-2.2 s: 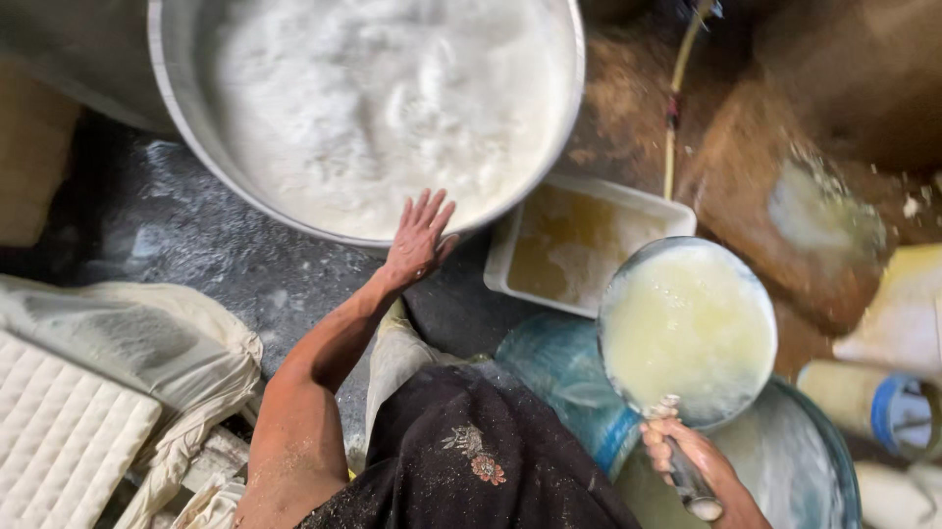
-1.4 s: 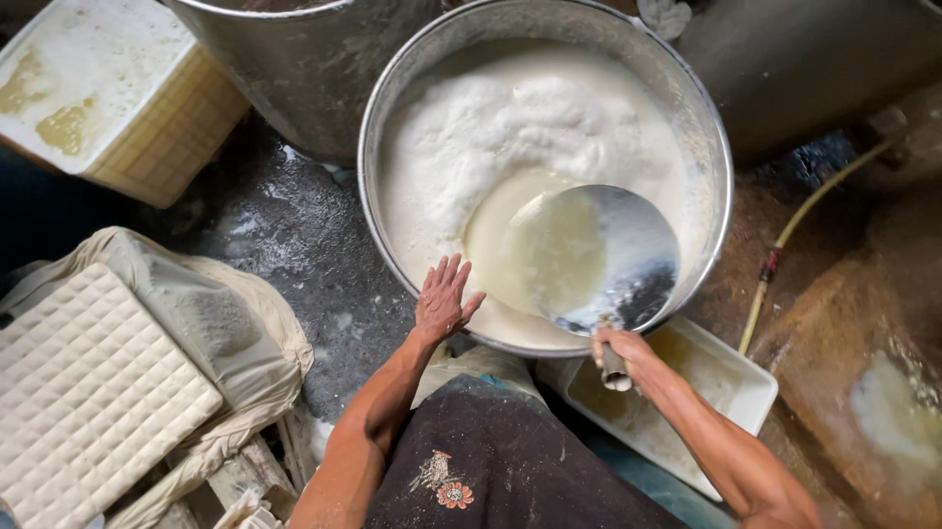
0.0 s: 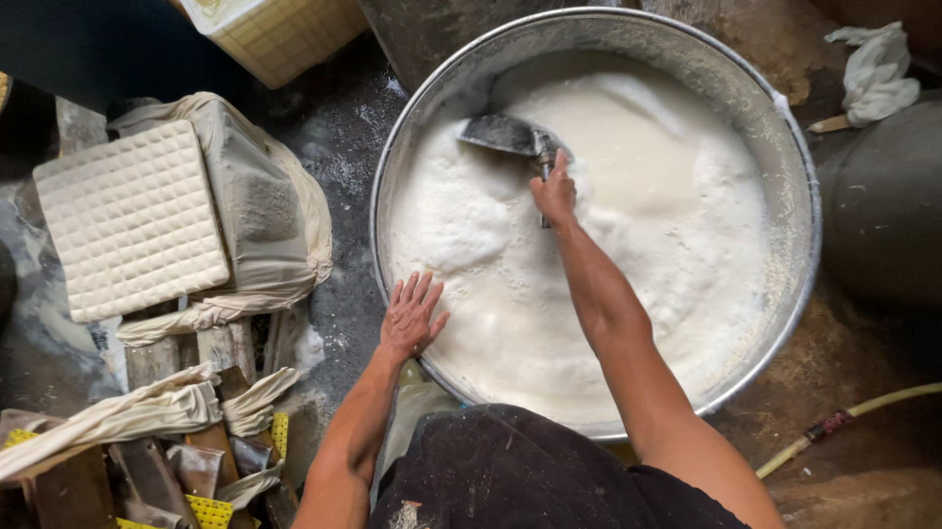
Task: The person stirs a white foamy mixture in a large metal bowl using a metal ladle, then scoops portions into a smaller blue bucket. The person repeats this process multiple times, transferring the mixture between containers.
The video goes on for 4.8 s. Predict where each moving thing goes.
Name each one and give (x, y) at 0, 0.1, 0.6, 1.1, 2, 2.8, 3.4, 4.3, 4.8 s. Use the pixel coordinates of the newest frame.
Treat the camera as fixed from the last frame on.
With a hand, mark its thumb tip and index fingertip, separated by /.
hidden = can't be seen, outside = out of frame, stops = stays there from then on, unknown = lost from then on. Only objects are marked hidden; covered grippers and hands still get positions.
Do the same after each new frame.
wide shallow metal ladle: (508, 138) (506, 154) (570, 235) (634, 279) (493, 115) (569, 237) (624, 244) (490, 124) (531, 199)
left hand: (445, 316)/(439, 285) (441, 311)/(435, 281) (433, 301)/(425, 268) (426, 294)/(417, 265) (432, 300)/(424, 277) (428, 292)/(423, 269) (430, 286)/(425, 265) (423, 298)/(420, 275) (428, 295)/(423, 273)
right hand: (537, 177)/(566, 144) (533, 199)/(559, 164) (587, 283)/(624, 257) (610, 338)/(612, 334) (518, 167)/(538, 146) (580, 284)/(618, 257) (601, 306)/(596, 306) (518, 170)/(539, 145) (547, 245)/(577, 208)

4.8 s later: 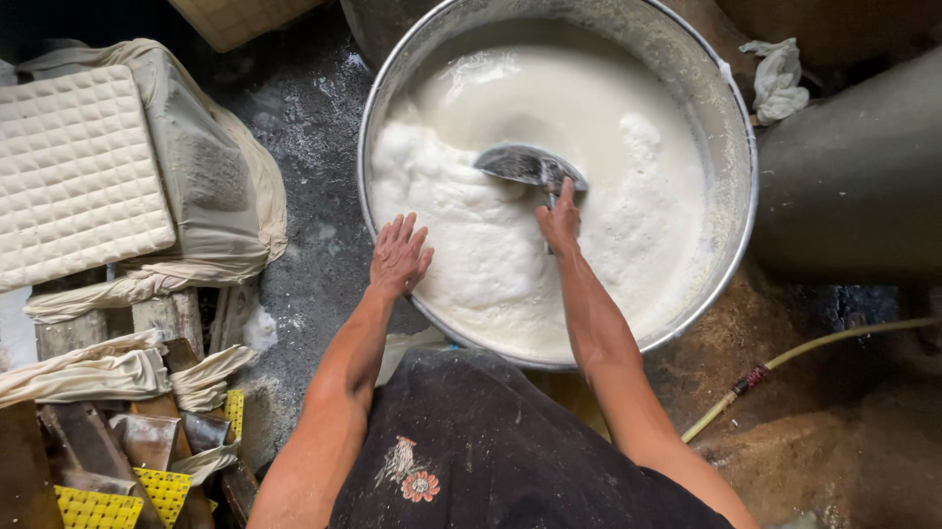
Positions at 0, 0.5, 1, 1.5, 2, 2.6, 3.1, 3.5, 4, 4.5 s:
wide shallow metal ladle: (530, 166) (610, 231) (597, 185) (544, 64) (524, 136) (613, 219) (611, 224) (598, 127) (526, 88) (570, 161)
right hand: (543, 211)/(572, 177) (606, 294)/(627, 278) (573, 234)/(571, 234) (554, 127)/(561, 119) (547, 175)/(570, 139) (621, 268)/(645, 250) (590, 275)/(591, 265) (582, 181)/(580, 182) (555, 132)/(571, 103) (583, 196)/(611, 166)

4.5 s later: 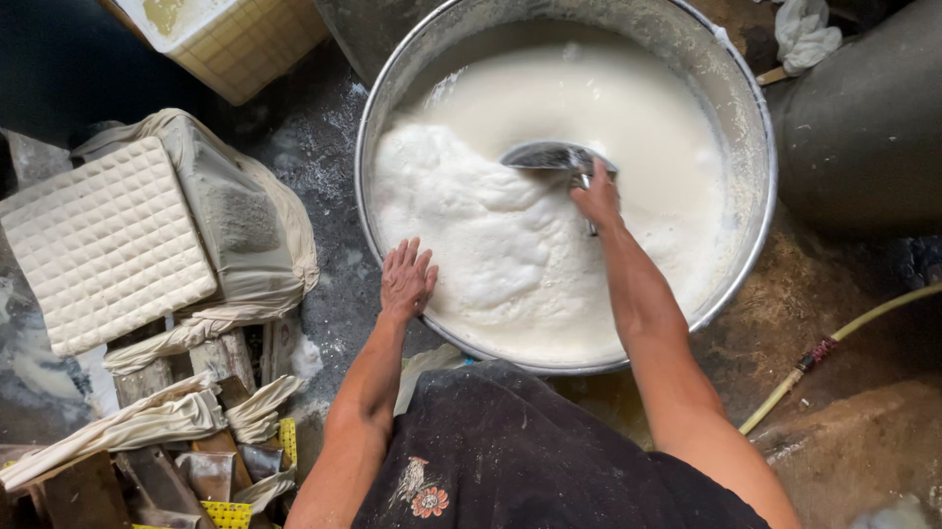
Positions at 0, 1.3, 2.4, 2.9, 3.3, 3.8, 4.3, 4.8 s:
wide shallow metal ladle: (556, 159) (575, 102) (569, 173) (626, 221) (585, 177) (514, 73) (515, 135) (587, 201)
left hand: (433, 269)/(427, 252) (430, 266)/(425, 249) (426, 265)/(421, 249) (423, 255)/(420, 240) (418, 255)/(416, 240) (423, 267)/(420, 252) (417, 263)/(411, 246) (421, 255)/(416, 236)
right hand: (577, 190)/(599, 155) (578, 156)/(574, 156) (587, 211)/(612, 176) (622, 283)/(641, 270) (573, 231)/(572, 227) (531, 133)/(542, 118) (540, 167)/(556, 131) (590, 232)/(619, 204)

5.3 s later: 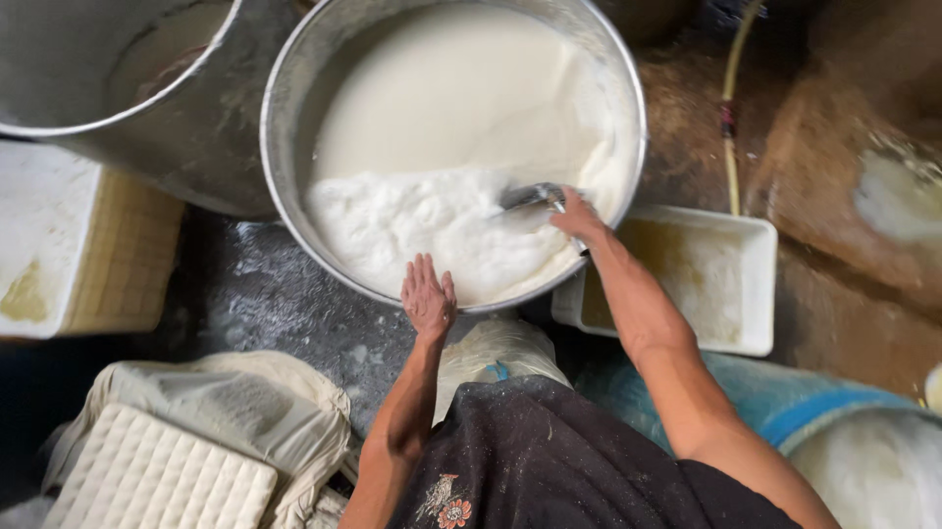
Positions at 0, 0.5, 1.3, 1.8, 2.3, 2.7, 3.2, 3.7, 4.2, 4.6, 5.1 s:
wide shallow metal ladle: (533, 197) (541, 237) outside (896, 523) (927, 508) (778, 368) (569, 247) (668, 200) outside outside (880, 510)
left hand: (447, 275)/(426, 255) (480, 331)/(442, 301) outside/(901, 517) outside/(876, 511) (678, 365)/(684, 330) (485, 293)/(469, 267) (470, 306)/(451, 278) (496, 295)/(476, 267) (817, 493)/(851, 469) (813, 526)/(835, 500) (784, 487)/(809, 458)
right hand: (551, 216)/(561, 182) (606, 322)/(608, 312) outside outside outside (767, 471)/(755, 481) (598, 333)/(605, 341) (686, 288)/(690, 289) outside outside outside

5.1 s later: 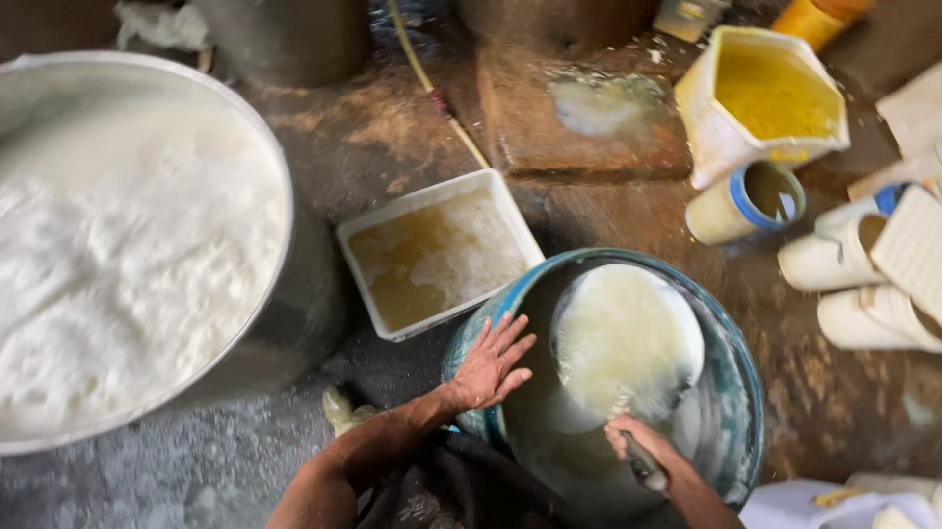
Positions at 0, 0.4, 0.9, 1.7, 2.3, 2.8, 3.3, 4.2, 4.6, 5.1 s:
wide shallow metal ladle: (627, 345) (535, 291) (335, 264) (474, 208) (675, 390) (610, 342) (554, 310) (268, 286) (188, 152) (61, 206)
left hand: (525, 375)/(530, 339) (311, 336)/(288, 310) (207, 377)/(174, 363) (371, 332)/(352, 291) (550, 413)/(558, 376) (512, 379)/(518, 339) (256, 364)/(223, 341) (194, 419)/(167, 405) (206, 408)/(172, 404) (178, 392)/(150, 392)
right hand: (606, 417)/(607, 428) (554, 376)/(554, 387) (387, 327)/(389, 339) (444, 278)/(444, 284) (634, 436)/(632, 443) (588, 401)/(588, 412) (530, 386)/(530, 396) (316, 345)/(319, 343) (252, 178)/(251, 162) (106, 211)/(112, 210)

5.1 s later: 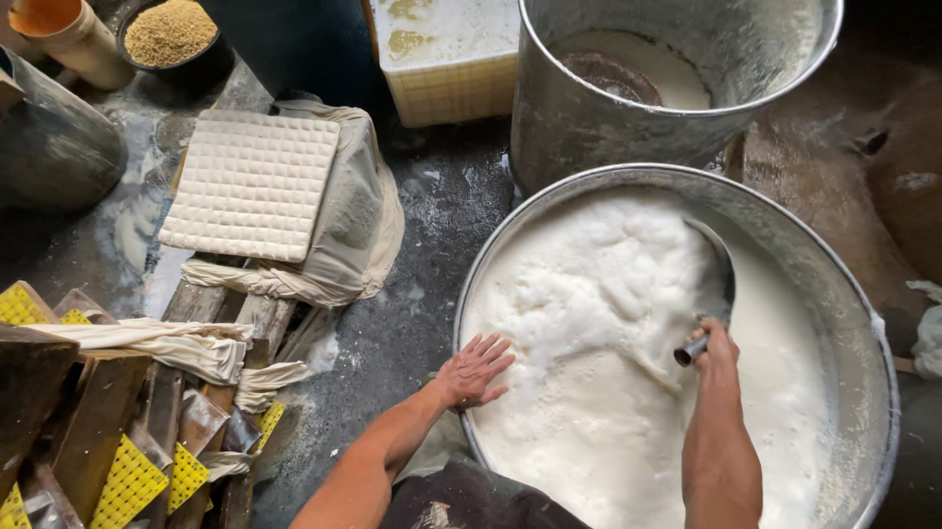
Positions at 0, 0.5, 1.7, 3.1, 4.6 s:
wide shallow metal ladle: (709, 276) (626, 243) (730, 377) (630, 332) (650, 239)
left hand: (505, 389)/(510, 355) (506, 380)/(513, 346) (517, 362)/(522, 333) (507, 382)/(510, 348) (506, 384)/(508, 353)
right hand: (703, 313)/(703, 313) (639, 280)/(671, 260) (698, 435)/(699, 434) (646, 379)/(675, 346) (642, 292)/(648, 288)

